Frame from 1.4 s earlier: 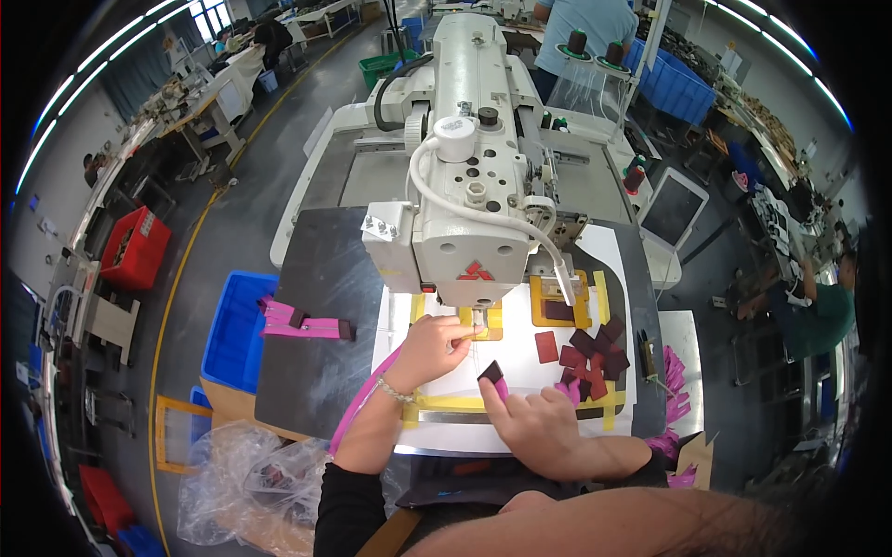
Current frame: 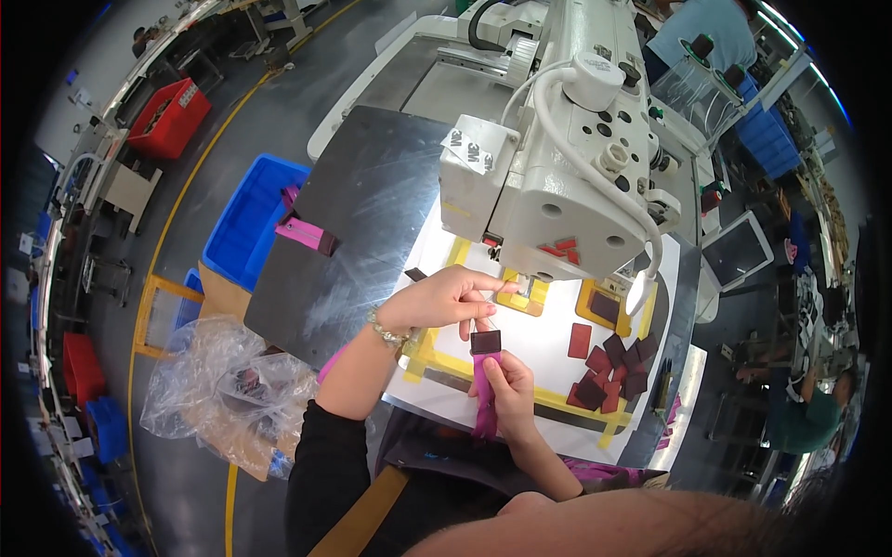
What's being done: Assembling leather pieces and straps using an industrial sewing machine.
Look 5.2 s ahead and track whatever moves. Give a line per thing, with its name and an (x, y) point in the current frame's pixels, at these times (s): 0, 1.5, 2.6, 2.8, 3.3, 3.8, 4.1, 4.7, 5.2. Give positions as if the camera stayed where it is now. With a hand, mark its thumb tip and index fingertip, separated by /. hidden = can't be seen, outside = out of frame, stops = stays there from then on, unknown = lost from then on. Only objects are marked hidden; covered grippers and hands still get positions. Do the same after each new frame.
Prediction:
dark red leather piece: (604, 305) (604, 305) (604, 305) (604, 305) (602, 309) (553, 339) (542, 348) (533, 328) (530, 326)
left hand: (493, 312)/(516, 287) (487, 327)/(512, 275) (499, 284)/(492, 280) (501, 285)/(493, 283) (504, 288)/(496, 285) (521, 345)/(545, 340) (524, 358)/(540, 350) (526, 338)/(518, 331) (525, 329)/(513, 326)
right hand: (486, 360)/(473, 364) (484, 378)/(489, 353) (575, 344)/(595, 339) (589, 328)/(612, 311) (596, 322)/(606, 311) (567, 331)/(569, 338) (554, 339)/(556, 344) (534, 341)/(534, 332) (527, 342)/(533, 333)

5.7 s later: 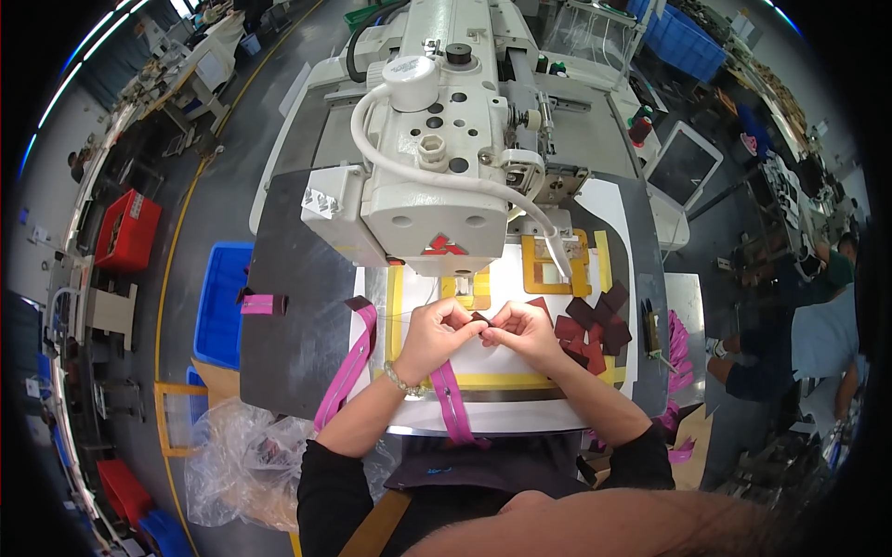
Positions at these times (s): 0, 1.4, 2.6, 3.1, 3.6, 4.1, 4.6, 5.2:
pink zipper strap with dark leather tab: (449, 397) (449, 397) (449, 397) (449, 397) (449, 397) (449, 397) (434, 391) (326, 339)
pink zipper strap with dark leather tab: (348, 369) (348, 369) (348, 369) (348, 369) (348, 369) (348, 369) (333, 388) (305, 329)
left hand: (483, 326)/(468, 326) (481, 324)/(467, 329) (487, 338)/(491, 336) (482, 326)/(476, 335) (480, 331)/(468, 338) (462, 324)/(443, 274) (426, 317)/(398, 267) (308, 374)/(275, 345)

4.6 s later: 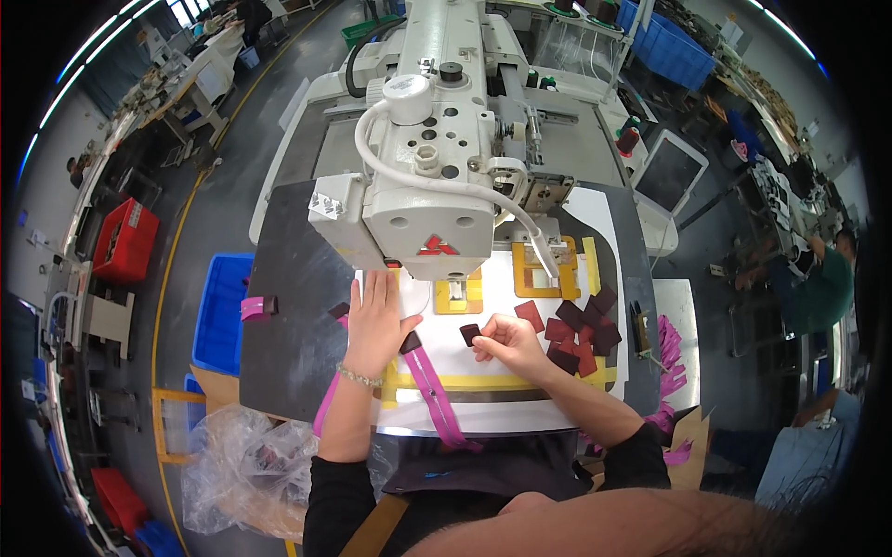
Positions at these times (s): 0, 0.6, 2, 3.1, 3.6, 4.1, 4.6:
pink zipper strap with dark leather tab: (431, 393) (325, 346) (295, 320) stops
pink zipper strap with dark leather tab: (333, 389) (306, 335) (282, 307) stops
dark red leather piece: (471, 334) (476, 333) (464, 292) (463, 288) (461, 292) stops
left hand: (422, 323)/(396, 275) (307, 379)/(275, 350) (447, 305)/(440, 305) (454, 326)/(455, 295) (447, 326)/(452, 297) (444, 336)/(450, 302) (443, 326)/(450, 300)
right hand: (477, 341)/(482, 343) (479, 340)/(484, 340) (467, 294)/(477, 305) (468, 298)/(480, 303) (489, 317)/(473, 297) (487, 318)/(469, 301) (493, 322)/(481, 300)

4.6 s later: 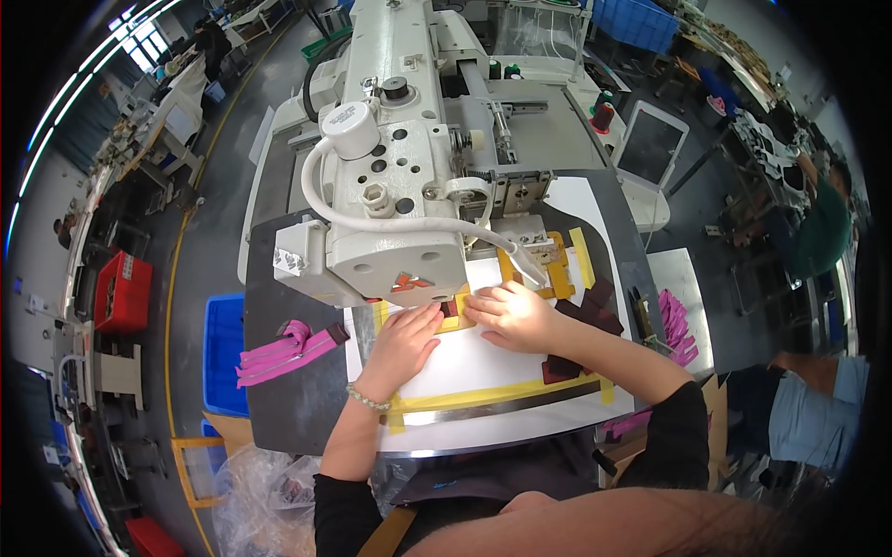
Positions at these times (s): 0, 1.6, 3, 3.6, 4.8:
dark red leather piece: (449, 309) (430, 303) (448, 304) (439, 307) (449, 314)
plain pink zipper strap: hidden (679, 350) (523, 292) (510, 295) (579, 303)
left hand: (437, 343)/(440, 315) (416, 335)/(419, 312) (435, 334)/(437, 312) (437, 337)/(438, 314) (472, 372)/(479, 344)
right hand: (486, 331)/(470, 311) (676, 350)/(672, 351) (523, 287)/(511, 283) (506, 281)/(495, 273) (509, 318)/(491, 307)

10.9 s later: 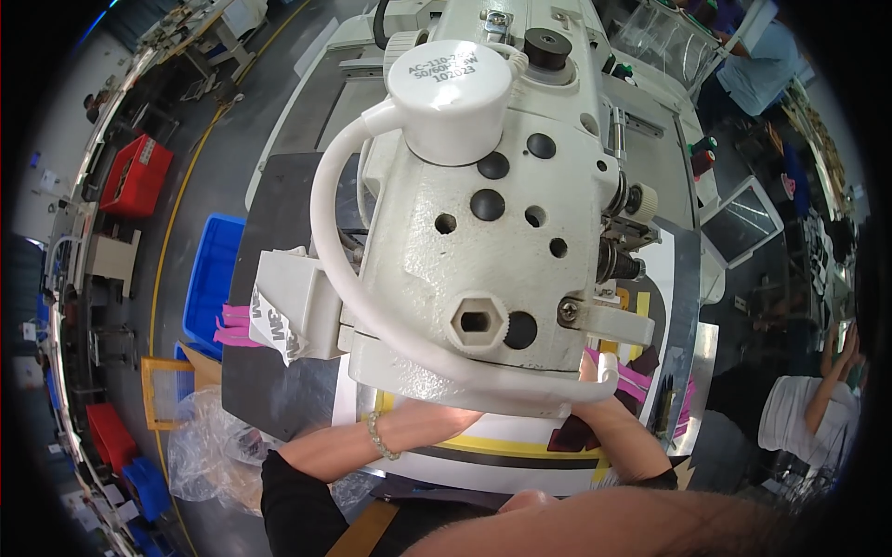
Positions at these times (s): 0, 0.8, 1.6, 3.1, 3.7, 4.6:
plain pink zipper strap: (631, 382) (631, 385) (621, 376) (574, 347) (581, 352) (575, 347)
left hand: (470, 409)/(490, 384) (448, 370)/(449, 353) (456, 366)/(471, 352) (460, 356)/(473, 331) (457, 353)/(473, 332) (450, 352)/(471, 329)
right hand: (532, 371)/(517, 350) (526, 371)/(519, 356) (534, 373)/(514, 356) (495, 356)/(494, 324) (495, 365)/(491, 337) (490, 365)/(487, 338)

